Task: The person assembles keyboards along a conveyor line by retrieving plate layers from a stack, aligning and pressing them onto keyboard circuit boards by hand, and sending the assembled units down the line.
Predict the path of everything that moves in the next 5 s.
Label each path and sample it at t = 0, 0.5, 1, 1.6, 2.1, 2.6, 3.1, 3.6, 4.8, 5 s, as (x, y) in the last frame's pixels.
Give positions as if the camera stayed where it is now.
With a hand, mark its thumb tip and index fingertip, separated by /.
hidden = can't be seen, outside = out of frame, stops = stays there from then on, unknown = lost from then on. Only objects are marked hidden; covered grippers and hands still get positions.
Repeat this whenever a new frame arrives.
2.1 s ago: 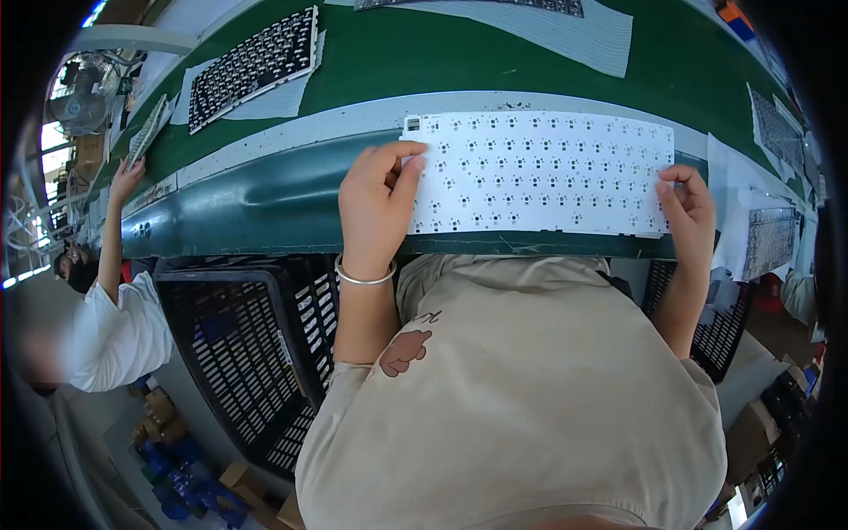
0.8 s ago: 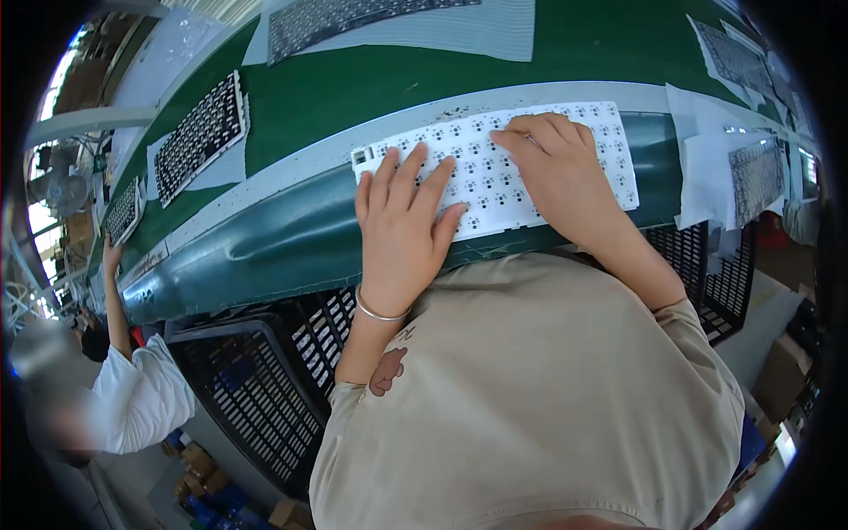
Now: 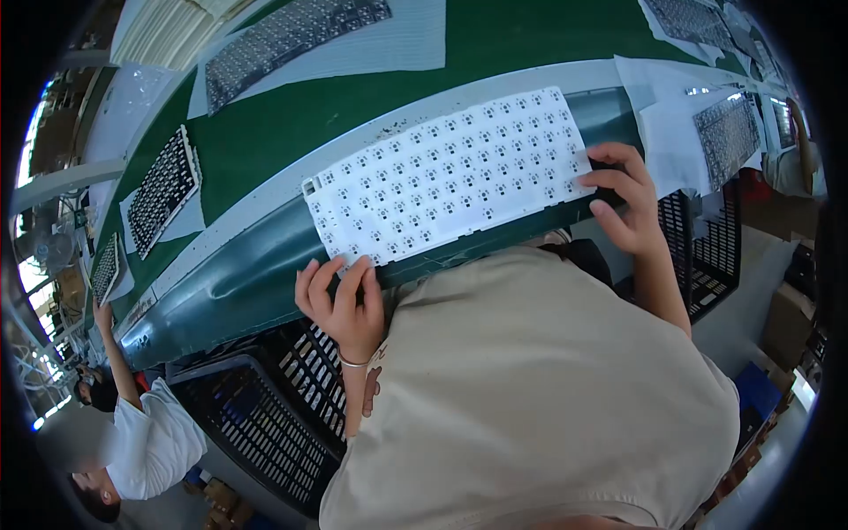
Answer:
black keyboard circuit board: (292, 40) (292, 40) (271, 53) (129, 91) (360, 167) (452, 204) (446, 184) (448, 181) (447, 179) (426, 184)
left hand: (363, 270)/(362, 260) (290, 208)/(284, 191) outside unknown
right hand: (598, 196)/(589, 175) (618, 146)/(610, 144) (620, 144)/(619, 142) (616, 135)/(615, 123) (542, 115)/(522, 86) (586, 163)/(584, 137) (571, 144)/(571, 118) (572, 142)/(571, 113) (596, 170)/(561, 106) (491, 218)/(436, 186)

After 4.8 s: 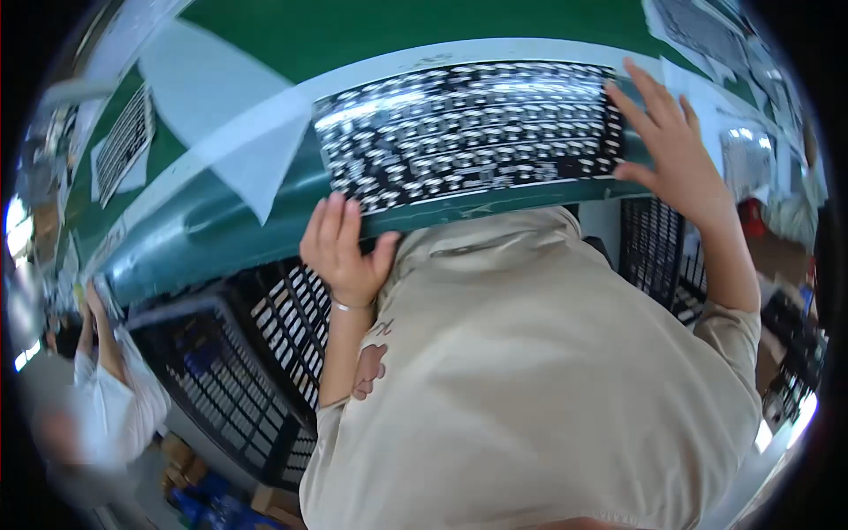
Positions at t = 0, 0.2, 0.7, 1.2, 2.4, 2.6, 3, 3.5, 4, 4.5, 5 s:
black keyboard circuit board: (470, 130) (461, 123) (458, 109) (455, 125) (474, 131) (475, 140) (482, 144) (487, 144) (491, 145) outside outside
translucent foam wrapping sheet: (232, 113) (232, 113) (232, 113) (232, 113) (232, 113) (232, 113) (135, 218) (183, 156) outside (186, 56) (186, 56)
left hand: (390, 224)/(352, 201) (389, 220)/(347, 198) (387, 229)/(342, 199) (335, 148)/(302, 137) (166, 205)/(104, 261) (188, 160)/(158, 190) (163, 174)/(149, 201) (176, 123)/(178, 129) outside (146, 3)/outside (622, 28)/outside
right hand: (628, 159)/(610, 84) (520, 182)/(467, 129) (406, 220)/(383, 207) (352, 122)/(354, 81) (493, 77)/(521, 68) (498, 90)/(520, 81) (499, 93)/(517, 82) (505, 95)/(523, 86) (509, 97)/(525, 85) outside outside

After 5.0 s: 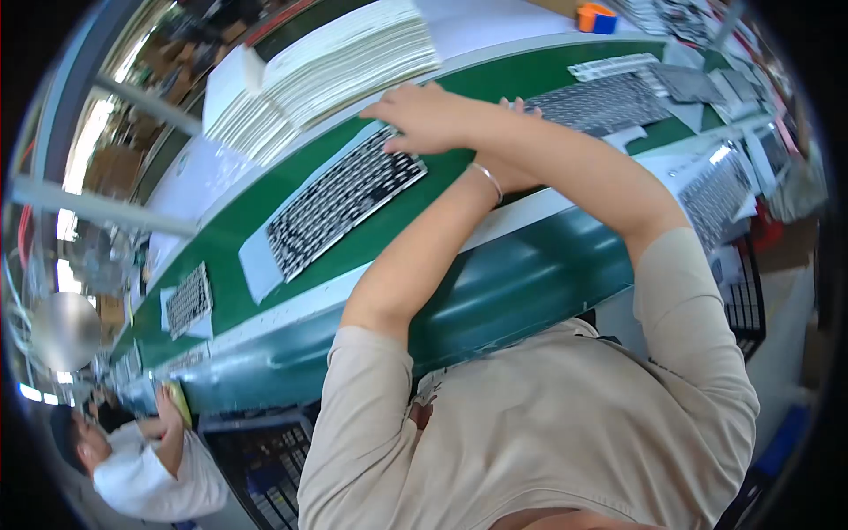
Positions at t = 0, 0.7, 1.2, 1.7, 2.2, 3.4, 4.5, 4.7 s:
white keyboard switch plate: (612, 66) (622, 63) (627, 71) (649, 39) (619, 53) (503, 283) (525, 265) (525, 265)
white keyboard grid foam layer: hidden hidden hidden hidden hidden (343, 27) (527, 273) (527, 272)
left hand: (547, 168)/(545, 119) (587, 60)/(580, 64) (594, 68)/(570, 61) (622, 29)/(612, 16) (528, 43)/(502, 28) (442, 259)/(423, 236) (445, 310)/(434, 299) (448, 314)/(423, 293)
right hand: (390, 148)/(365, 114) (546, 167)/(514, 121) (598, 223)/(578, 174) (609, 256)/(611, 231) (617, 258)/(617, 242) outside (622, 222)/(621, 223) (616, 225)/(616, 213)

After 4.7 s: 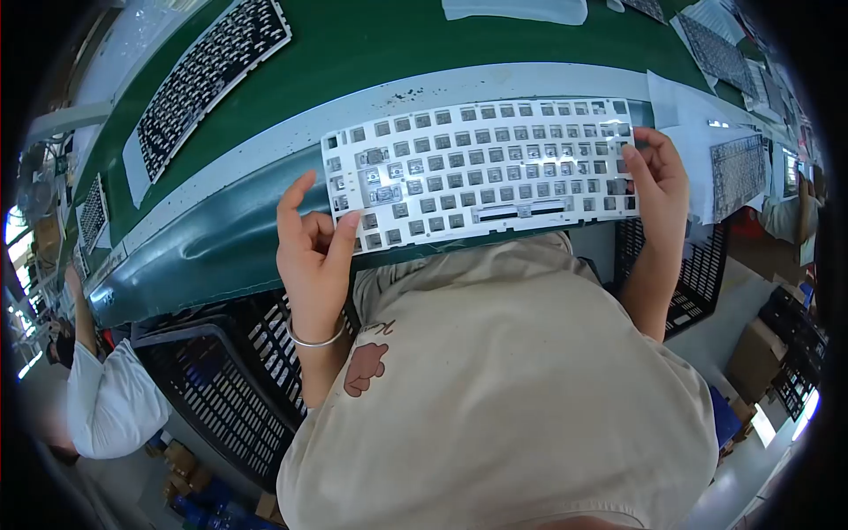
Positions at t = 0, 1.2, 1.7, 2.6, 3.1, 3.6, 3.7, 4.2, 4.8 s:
white keyboard grid foam layer: (484, 171) (486, 163) (493, 165) (515, 145) stops
left hand: (353, 216)/(320, 181) (475, 230)/(460, 150) unknown
right hand: (627, 149)/(629, 134) (503, 174)/(512, 127) (589, 149)/(595, 124) outside unknown

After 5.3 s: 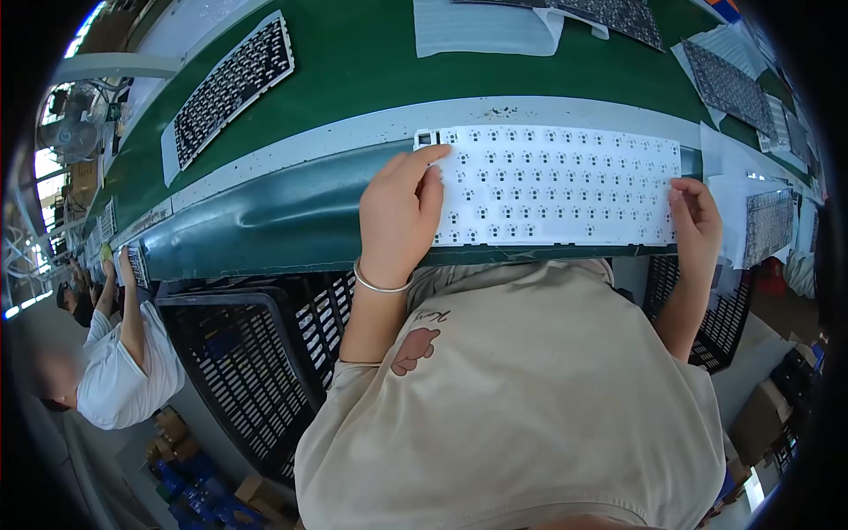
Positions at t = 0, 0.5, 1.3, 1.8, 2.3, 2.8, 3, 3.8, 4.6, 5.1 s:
white perforated keyboard sheet: (556, 185) (561, 185) (567, 179) (575, 176) (581, 177) (564, 179) stops
black keyboard circuit board: (603, 13) (603, 13) (603, 13) (603, 13) (603, 13) (603, 13) (603, 13) outside outside outside
translucent foam wrapping sheet: (486, 30) (486, 30) (486, 30) (486, 30) (486, 30) (486, 30) (486, 30) (486, 30) (486, 30) outside
left hand: (433, 174)/(443, 154) (442, 171)/(455, 148) (518, 189)/(527, 159) (522, 187)/(530, 161) (485, 220)/(494, 198) (452, 235)/(460, 226) (443, 225)/(448, 216) outside outside unknown
right hand: (673, 192)/(673, 183) (678, 188)/(676, 178) (587, 177)/(588, 146) (667, 164)/(663, 155) (690, 204)/(686, 192) (687, 230)/(681, 224) (704, 207)/(691, 204) (700, 203)/(698, 208) (698, 199)/(696, 205) (694, 177)/(695, 160)

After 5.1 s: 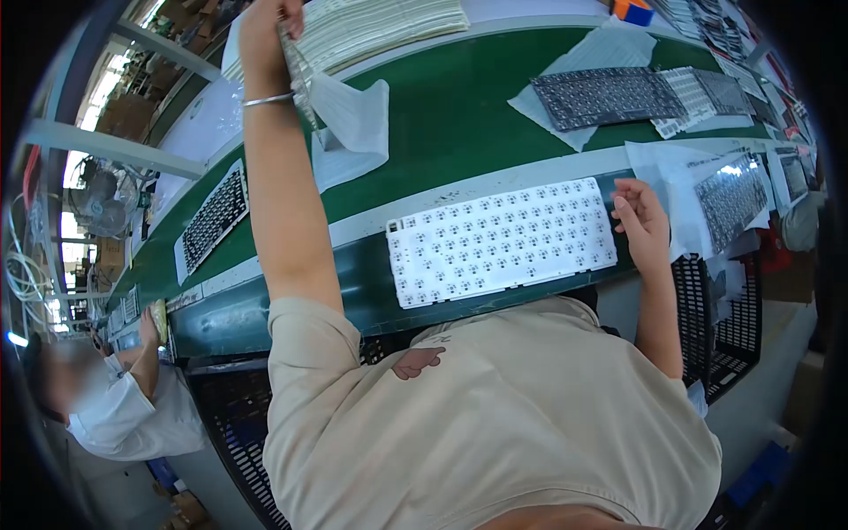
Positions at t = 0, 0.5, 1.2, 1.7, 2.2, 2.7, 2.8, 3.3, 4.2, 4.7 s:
black keyboard circuit board: (299, 73) (267, 99) (250, 121) (239, 181) (466, 197) (498, 258) (499, 251) (500, 247) (504, 247) (482, 249)
translucent foam wrapping sheet: (348, 132) (340, 151) (362, 138) (382, 141) stops
left hand: outside/(285, 14) (209, 47)/(231, 61) (162, 90)/(191, 99) (80, 262)/(94, 249) (338, 244)/(327, 215) (387, 291)/(376, 266) (389, 288)/(377, 262) (407, 280)/(388, 251) (414, 284)/(395, 252) (448, 319)/(417, 301)
right hand: (614, 199)/(614, 183) (331, 144)/(315, 100) (429, 120)/(424, 92) (386, 82)/(380, 86) (610, 156)/(608, 127) (600, 228)/(605, 206) (597, 225)/(603, 202) (596, 223)/(605, 198) (626, 258)/(596, 195) (553, 283)/(504, 239)

